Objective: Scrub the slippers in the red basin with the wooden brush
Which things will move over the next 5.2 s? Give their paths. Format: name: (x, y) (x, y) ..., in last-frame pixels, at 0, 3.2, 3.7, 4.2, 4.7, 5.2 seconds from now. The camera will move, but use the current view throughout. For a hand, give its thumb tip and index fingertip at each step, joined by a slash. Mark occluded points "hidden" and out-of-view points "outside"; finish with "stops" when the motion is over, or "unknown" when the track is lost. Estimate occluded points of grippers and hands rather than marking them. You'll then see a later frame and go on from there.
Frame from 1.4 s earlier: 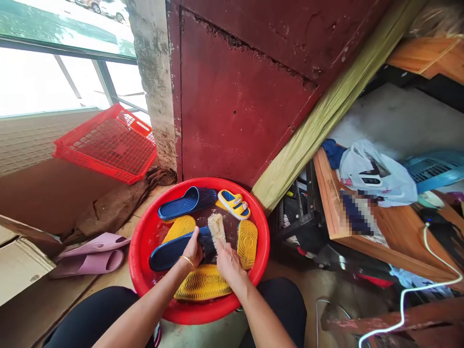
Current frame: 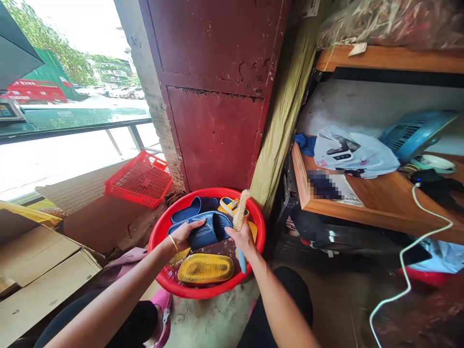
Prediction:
navy blue slipper: (202, 230) hidden (197, 218) (204, 222) (211, 223) (216, 235)
scrub brush with light blue handle: (239, 227) (219, 259) (217, 259) (231, 256) (228, 240) (226, 231)
right hand: (226, 229)/(234, 215) (212, 244)/(208, 236) (214, 258)/(208, 248) (227, 254)/(225, 248) (224, 238)/(226, 226) (225, 238)/(222, 225)

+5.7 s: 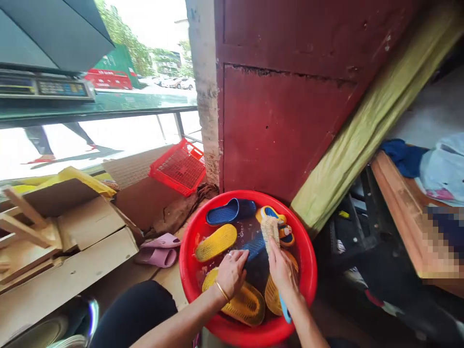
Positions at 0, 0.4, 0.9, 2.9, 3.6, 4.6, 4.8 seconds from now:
navy blue slipper: (252, 251) (241, 252) (251, 256) (241, 240) (250, 237) (245, 240) (250, 240)
scrub brush with light blue handle: (275, 255) (259, 266) (250, 263) (265, 259) (262, 282) (263, 260) (258, 276)
left hand: (241, 273)/(250, 253) (235, 285)/(230, 248) (233, 267)/(235, 255) (236, 262)/(235, 262) (234, 268)/(237, 248) (229, 262)/(234, 249) (229, 262)/(236, 249)
right hand: (273, 254)/(269, 238) (256, 274)/(252, 259) (251, 269)/(246, 252) (262, 260)/(262, 242) (263, 287)/(256, 268) (262, 266)/(258, 251) (254, 284)/(248, 266)

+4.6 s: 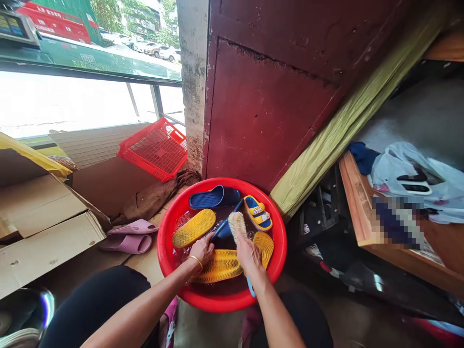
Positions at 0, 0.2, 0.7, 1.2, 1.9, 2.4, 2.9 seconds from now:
navy blue slipper: (225, 224) (230, 224) (222, 225) (221, 229) (219, 235) (226, 233) (216, 241)
scrub brush with light blue handle: (241, 242) (236, 255) (243, 263) (247, 245) (254, 241) (226, 239) (250, 248)
left hand: (209, 245)/(214, 233) (209, 244)/(215, 233) (208, 247)/(209, 246) unknown
right hand: (241, 247)/(237, 234) (232, 262)/(227, 247) (243, 259)/(240, 252) (246, 242)/(249, 228) (253, 242)/(251, 229) (228, 252)/(221, 239) (247, 249)/(249, 234)

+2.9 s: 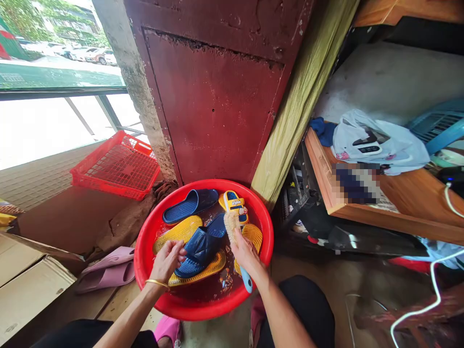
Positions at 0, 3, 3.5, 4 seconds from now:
navy blue slipper: (201, 247) hidden (198, 239) (201, 228)
scrub brush with light blue handle: (238, 244) (235, 249) (214, 240) (213, 245)
right hand: (235, 246)/(235, 229) (236, 253)/(232, 242) (220, 251)/(212, 237) (223, 259)/(212, 243)

